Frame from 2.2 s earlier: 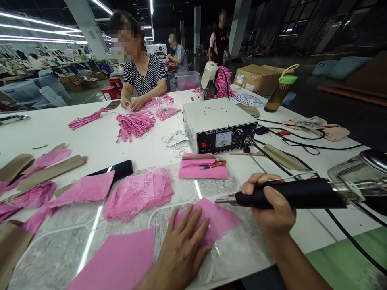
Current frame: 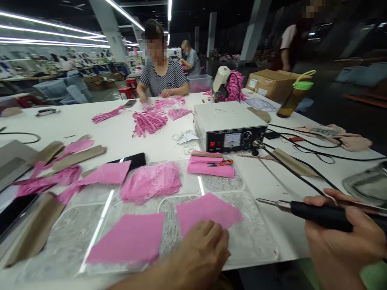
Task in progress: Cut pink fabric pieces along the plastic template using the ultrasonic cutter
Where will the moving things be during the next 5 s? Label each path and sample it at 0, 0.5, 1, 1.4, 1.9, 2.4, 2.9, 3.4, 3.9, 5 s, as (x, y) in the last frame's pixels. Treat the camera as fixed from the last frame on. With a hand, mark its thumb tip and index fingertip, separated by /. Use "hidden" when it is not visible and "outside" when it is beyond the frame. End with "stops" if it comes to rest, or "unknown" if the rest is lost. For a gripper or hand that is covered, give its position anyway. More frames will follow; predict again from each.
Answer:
black handheld ultrasonic cutter: (330, 217) (293, 220) (254, 223) stops
black smartphone: (132, 160) (132, 160) (132, 160) (132, 160) (132, 160) (132, 160) (132, 160) (132, 160) (128, 168) (113, 166)
pink lace-and-mesh panel: (209, 211) (185, 215) (121, 265) (95, 272) outside outside (34, 207) (42, 202) (23, 217) (23, 217)
left hand: (229, 246)/(227, 241) (228, 212)/(228, 208) (133, 221)/(130, 221) (111, 239)/(111, 239) (88, 271)/(100, 250) (89, 203)/(92, 206) (86, 185)/(88, 178) (106, 193)/(109, 182) (104, 189)/(111, 185) (102, 192)/(106, 193)

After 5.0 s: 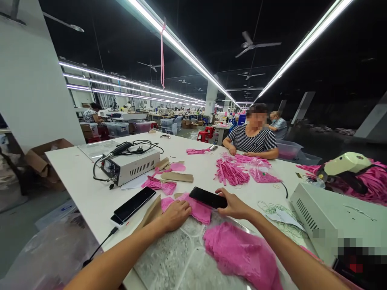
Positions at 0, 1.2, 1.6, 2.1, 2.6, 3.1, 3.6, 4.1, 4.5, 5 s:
black smartphone: (208, 197) (203, 205) stops
pink lace piece: hidden hidden hidden (242, 242) outside outside outside stops
left hand: (187, 213)/(188, 215) (231, 255)/(229, 254) (240, 253)/(239, 257) (252, 230)/(247, 225) (212, 279)/(209, 285) (192, 281)/outside (227, 251)/(226, 243) (223, 249)/(224, 239) (223, 254)/(225, 245) (225, 247)/(225, 238)
right hand: (216, 208)/(214, 196) (259, 276)/(254, 266) (257, 255)/(257, 263) (242, 265)/(248, 250) outside outside (246, 263)/(243, 263) (248, 265)/(244, 265) (249, 266)/(244, 266) (246, 255)/(240, 257)

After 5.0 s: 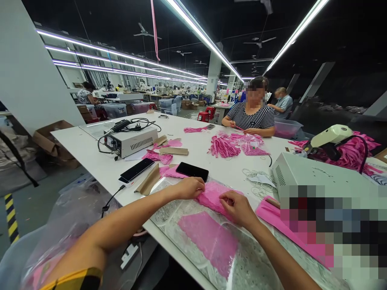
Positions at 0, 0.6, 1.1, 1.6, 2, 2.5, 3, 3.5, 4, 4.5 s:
pink lace piece: hidden (205, 190) (232, 194) (318, 259) outside stops
left hand: (207, 195)/(207, 190) (206, 194)/(207, 188) (241, 213)/(226, 200) (255, 236)/(254, 236) (259, 235)/(262, 236) (276, 219)/(277, 212) unknown
right hand: (221, 199)/(217, 201) (204, 190)/(204, 187) (236, 178)/(238, 183) (320, 259)/(322, 267) (342, 273)/(334, 274) (295, 233)/(290, 227) (296, 227)/(291, 229) (299, 226)/(292, 231) (296, 224)/(293, 230) (283, 213)/(289, 216)

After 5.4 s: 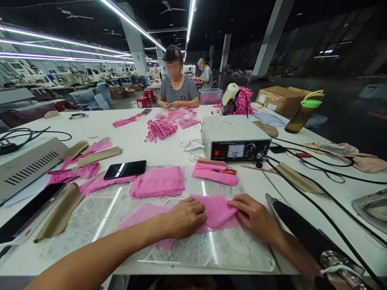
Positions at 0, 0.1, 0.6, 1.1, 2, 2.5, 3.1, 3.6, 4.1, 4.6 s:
pink mesh fabric piece: (216, 209) (218, 210) (213, 206) (220, 212) (223, 217) (225, 220) (225, 220) (225, 220) (225, 220) (218, 218)
pink mesh fabric piece: hidden hidden hidden hidden (151, 226) (136, 232) (125, 237) (128, 237) (130, 232) (148, 213)
left hand: (202, 221)/(199, 224) (204, 226)/(202, 224) (234, 226)/(232, 228) (230, 216)/(228, 225) (146, 205)/(141, 216) (137, 215)/(133, 225) (126, 232)/(136, 222) (128, 233)/(131, 236) (116, 235)/(130, 227) (153, 234)/(161, 213)
right hand: (238, 208)/(226, 205) (239, 207)/(229, 204) (245, 216)/(241, 220) (247, 219)/(245, 227) unknown

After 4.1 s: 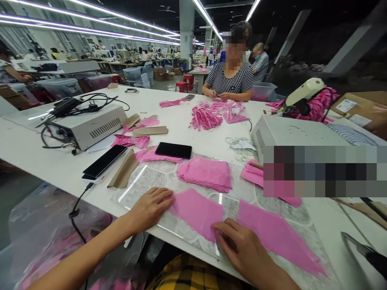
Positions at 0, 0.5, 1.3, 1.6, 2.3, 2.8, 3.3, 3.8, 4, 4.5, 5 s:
pink mesh fabric piece: (277, 234) (265, 228) (264, 225) (267, 228) (267, 228) (266, 227) (264, 226) (267, 228) (269, 229) (273, 227) (276, 226)
pink mesh fabric piece: (198, 212) (200, 197) stops
left hand: (166, 204)/(177, 201) (198, 216)/(209, 200) (237, 230)/(260, 235) (235, 233)/(254, 243) (242, 233)/(254, 218) (243, 233)/(255, 217) (244, 232)/(252, 215) (242, 231)/(249, 213) (243, 225)/(247, 212) (240, 229)/(256, 224) (236, 226)/(257, 223)
right hand: (223, 233)/(213, 231) (317, 240)/(305, 234) (321, 265)/(321, 279) (326, 259)/(327, 271) (316, 255)/(315, 251) (299, 223)/(292, 221) (289, 213)/(287, 219) (299, 227)/(295, 226) (311, 241)/(305, 240) (343, 275)/(331, 265) outside/(327, 269)

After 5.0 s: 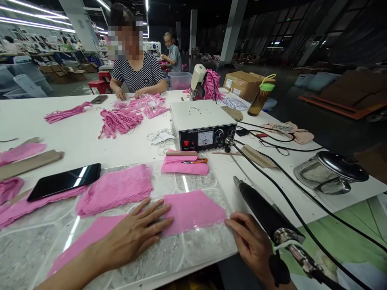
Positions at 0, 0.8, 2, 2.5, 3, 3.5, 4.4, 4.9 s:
black handheld ultrasonic cutter: (263, 209) (263, 209) (263, 209) (275, 209) (286, 208) (316, 235) (307, 230) (259, 232)
left hand: (159, 236)/(175, 220) (205, 231)/(220, 218) (205, 233)/(214, 222) (205, 233)/(216, 222) (205, 233)/(217, 223) (205, 233)/(216, 223) (205, 234)/(217, 223) (173, 220)/(187, 216)

